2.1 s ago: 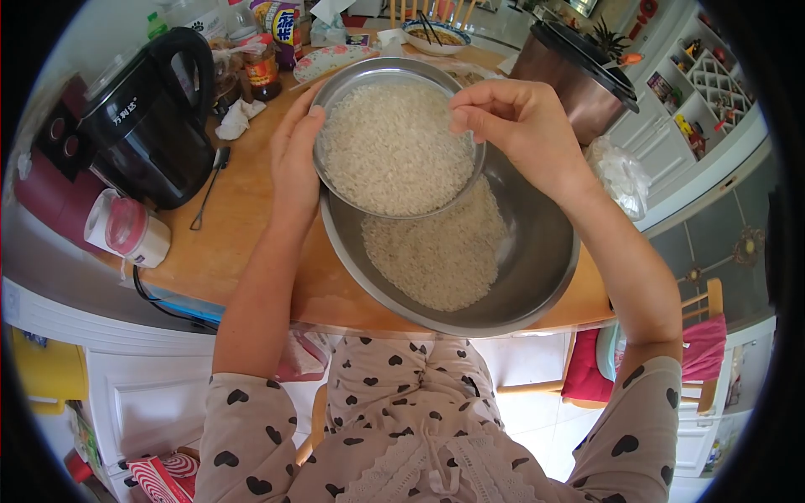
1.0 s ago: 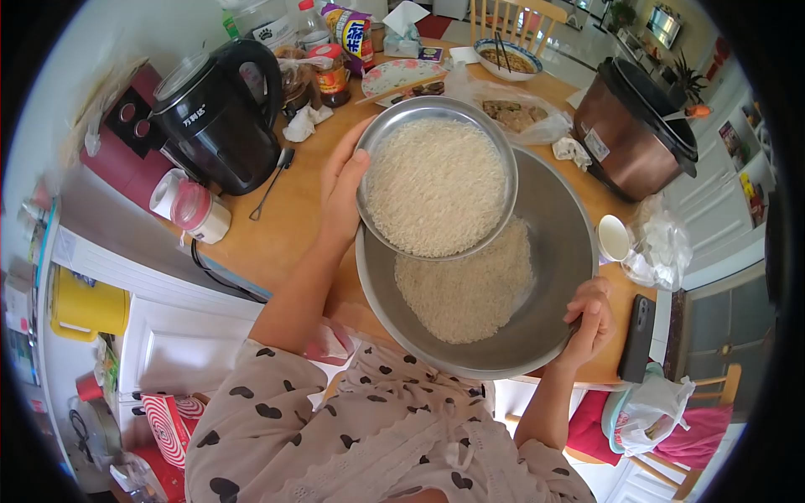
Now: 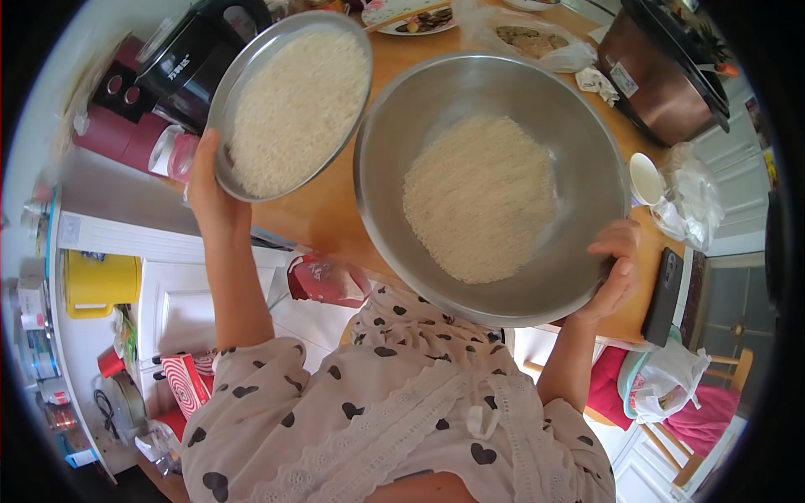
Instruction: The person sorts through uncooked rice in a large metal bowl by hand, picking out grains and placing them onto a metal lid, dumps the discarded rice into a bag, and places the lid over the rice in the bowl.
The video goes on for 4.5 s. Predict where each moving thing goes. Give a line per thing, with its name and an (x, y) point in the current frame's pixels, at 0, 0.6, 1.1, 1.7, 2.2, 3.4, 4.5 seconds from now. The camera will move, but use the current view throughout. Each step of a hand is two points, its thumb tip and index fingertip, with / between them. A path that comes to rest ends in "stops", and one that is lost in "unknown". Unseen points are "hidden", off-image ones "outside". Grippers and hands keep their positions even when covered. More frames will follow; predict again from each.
round metal lid: (291, 107) (251, 269) (259, 304) (288, 298) (314, 290) hidden (263, 277)
large metal bowl with rice: (489, 190) (495, 183) (495, 164) (506, 165) (508, 163) (508, 168) (488, 198)
left hand: (208, 136)/(224, 116) (208, 304)/(222, 289) (243, 336)/(245, 321) (277, 327)/(275, 317) (302, 314)/(299, 306) (306, 269)/(300, 269) (204, 267)/(210, 240)
right hand: (623, 260)/(595, 250) (626, 269)/(599, 246) (634, 235)/(615, 202) (644, 226)/(625, 197) (650, 238)/(626, 205) (649, 247)/(628, 213) (607, 246)/(595, 268)

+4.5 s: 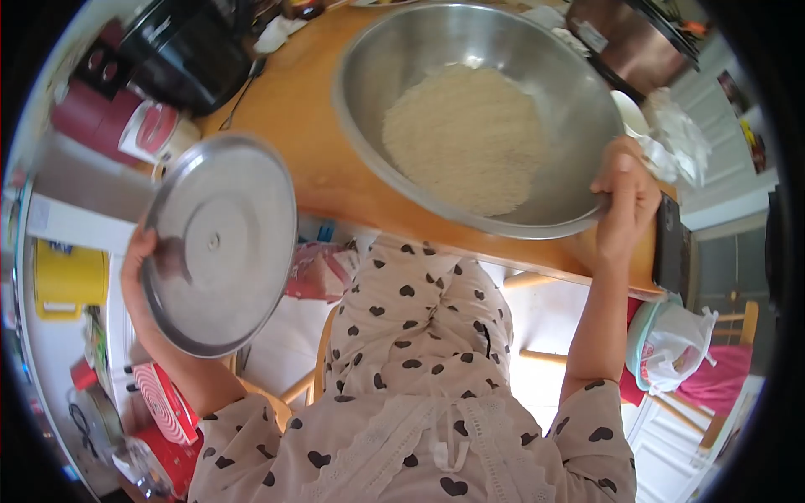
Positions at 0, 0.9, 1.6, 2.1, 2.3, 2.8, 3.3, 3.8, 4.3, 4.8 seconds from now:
round metal lid: (219, 244) outside (415, 16) (421, 17) (419, 15) (421, 17) (413, 14) (402, 14) (413, 21) (406, 21)
large metal bowl with rice: (478, 122) (461, 131) (466, 165) (469, 170) (470, 169) (466, 166) (467, 163) (455, 150) stops
left hand: (150, 224)/(164, 202) outside (308, 22)/(306, 3) (313, 23)/(307, 5) (315, 24)/(309, 6) (319, 24)/(309, 4) (324, 22)/outside outside outside outside
right hand: (621, 154)/(610, 191) (526, 123)/(512, 94) (488, 89)/(467, 76) (519, 215)/(475, 215) (498, 105)/(473, 93) (504, 216)/(462, 214) (417, 135)/(394, 127) (472, 123)/(450, 121) (527, 213)/(499, 215) (503, 140)/(473, 132)

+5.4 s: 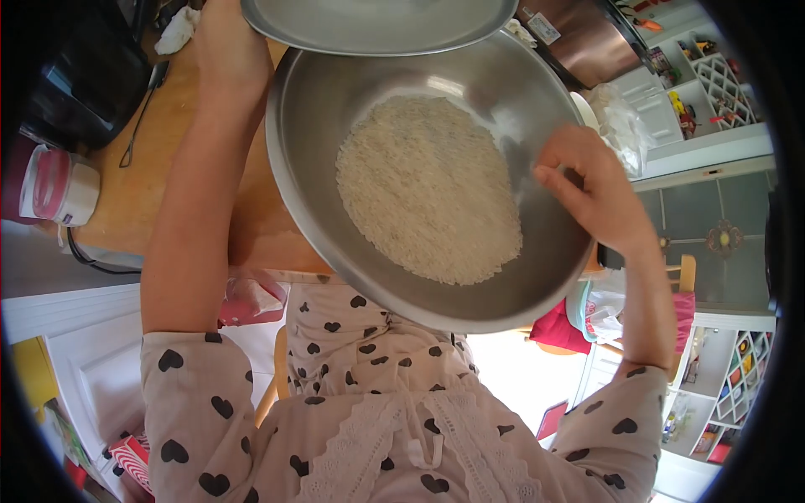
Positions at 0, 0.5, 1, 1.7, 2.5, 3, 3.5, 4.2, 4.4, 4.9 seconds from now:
round metal lid: (380, 10) outside outside outside outside (297, 400) (317, 353) (308, 365) (305, 329) (351, 305)
large metal bowl with rice: (431, 176) (470, 154) (468, 157) (385, 98) (486, 209) (492, 412) (436, 409) (426, 413) (421, 387) (423, 340)
left hand: outside outside outside outside (170, 70)/(231, 45) (245, 455)/(282, 441) (254, 408)/(265, 368) (262, 418)/(262, 375) (257, 385)/(265, 342) (289, 338)/(289, 297)
right hand: (547, 172)/(548, 168) (587, 194)/(590, 156) (601, 198)/(589, 162) (596, 366)/(583, 338) (589, 226)/(584, 184) (543, 401)/(559, 367) (512, 402)/(515, 373) (503, 407)/(503, 378) (501, 381)/(501, 350) (490, 334)/(499, 307)

